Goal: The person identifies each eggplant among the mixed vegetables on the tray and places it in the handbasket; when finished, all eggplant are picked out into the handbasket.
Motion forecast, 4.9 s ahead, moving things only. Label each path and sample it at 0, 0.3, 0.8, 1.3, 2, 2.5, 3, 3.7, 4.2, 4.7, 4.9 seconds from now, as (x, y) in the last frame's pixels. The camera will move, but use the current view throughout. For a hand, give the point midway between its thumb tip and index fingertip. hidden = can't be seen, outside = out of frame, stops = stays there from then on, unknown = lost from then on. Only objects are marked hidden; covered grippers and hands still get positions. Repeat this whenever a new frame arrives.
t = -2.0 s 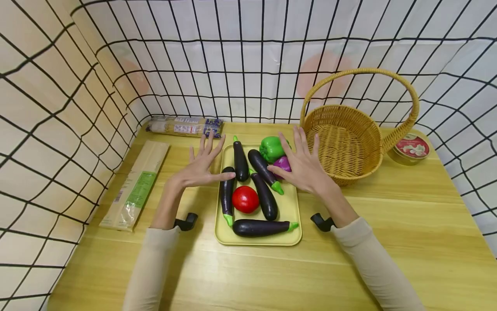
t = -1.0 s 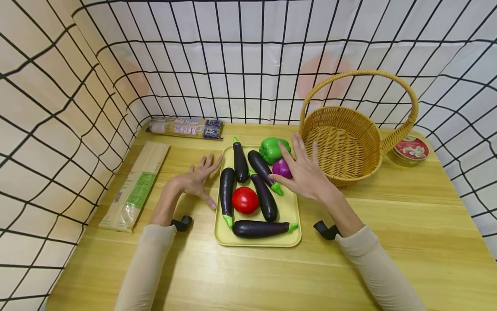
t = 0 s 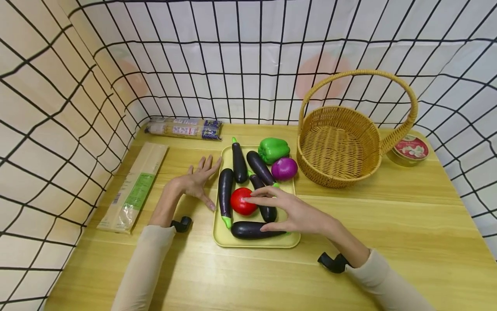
dark purple eggplant: (259, 230) (259, 230) (259, 230) (257, 231) (269, 207) (309, 160) (333, 134) (336, 133) (334, 134) (329, 134) (329, 134)
right hand: (256, 214) (251, 226) (249, 228) (246, 232) (264, 203) (305, 156) (326, 129) (326, 126) (324, 128) (324, 120) (325, 113)

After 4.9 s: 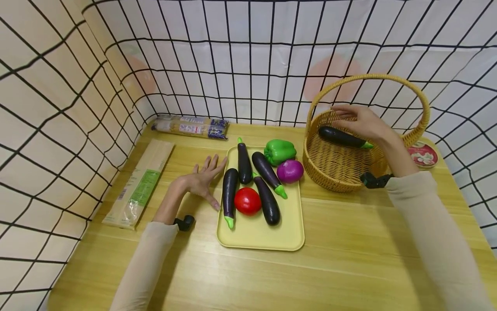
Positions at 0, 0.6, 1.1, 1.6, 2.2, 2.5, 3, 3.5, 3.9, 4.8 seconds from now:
dark purple eggplant: (268, 201) (268, 201) (268, 201) (266, 201) (275, 196) (294, 180) (322, 147) (345, 147) (343, 147) (340, 149)
right hand: (333, 115) (300, 168) (274, 195) (269, 195) (280, 190) (300, 172) (328, 142) (348, 139) (347, 140) (348, 145)

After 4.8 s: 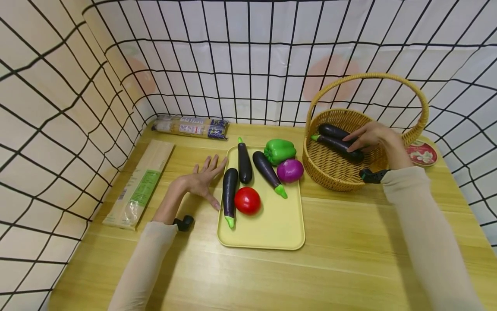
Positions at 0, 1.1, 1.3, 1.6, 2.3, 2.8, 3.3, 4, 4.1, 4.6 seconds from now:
dark purple eggplant: (230, 197) (230, 197) (230, 197) (230, 197) (228, 196) (229, 195) (231, 179) (289, 135) (302, 134) (342, 141)
right hand: (348, 144) (261, 159) (242, 172) (232, 180) (233, 189) (234, 188) (239, 173) (300, 133) (313, 132) (350, 137)

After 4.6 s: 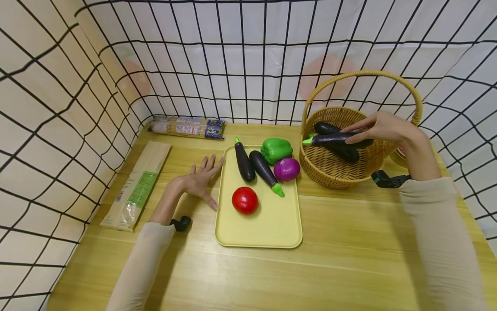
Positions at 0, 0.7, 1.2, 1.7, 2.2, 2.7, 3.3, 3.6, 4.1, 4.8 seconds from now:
dark purple eggplant: (337, 140) (334, 146) (333, 155) (332, 154) (330, 156) (324, 157) stops
right hand: (345, 135) (339, 142) (336, 150) (338, 150) (338, 153) (334, 145) (260, 153) (246, 159) (241, 160) (240, 162)

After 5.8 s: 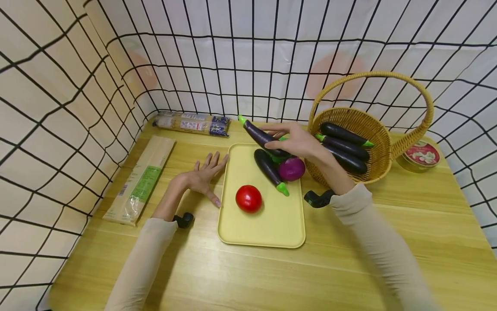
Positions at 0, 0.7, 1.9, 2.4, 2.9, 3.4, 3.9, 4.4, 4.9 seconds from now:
dark purple eggplant: (260, 137) (326, 135) (337, 162) (338, 167) stops
right hand: (266, 138) (332, 134) (337, 157) (337, 161) (323, 155) (275, 157) (260, 162) stops

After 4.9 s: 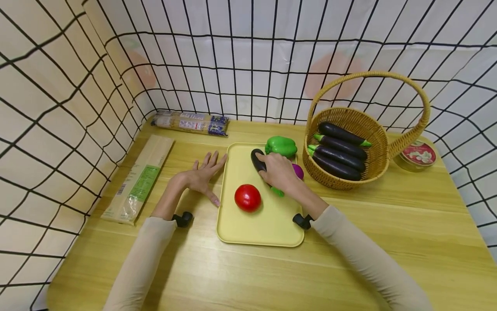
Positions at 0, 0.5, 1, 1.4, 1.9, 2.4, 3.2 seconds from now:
dark purple eggplant: (264, 170) (263, 171) (265, 163) (290, 149) (336, 146) (344, 144) hidden
right hand: (261, 162) (260, 162) (262, 153) (286, 140) (328, 138) (335, 137) unknown

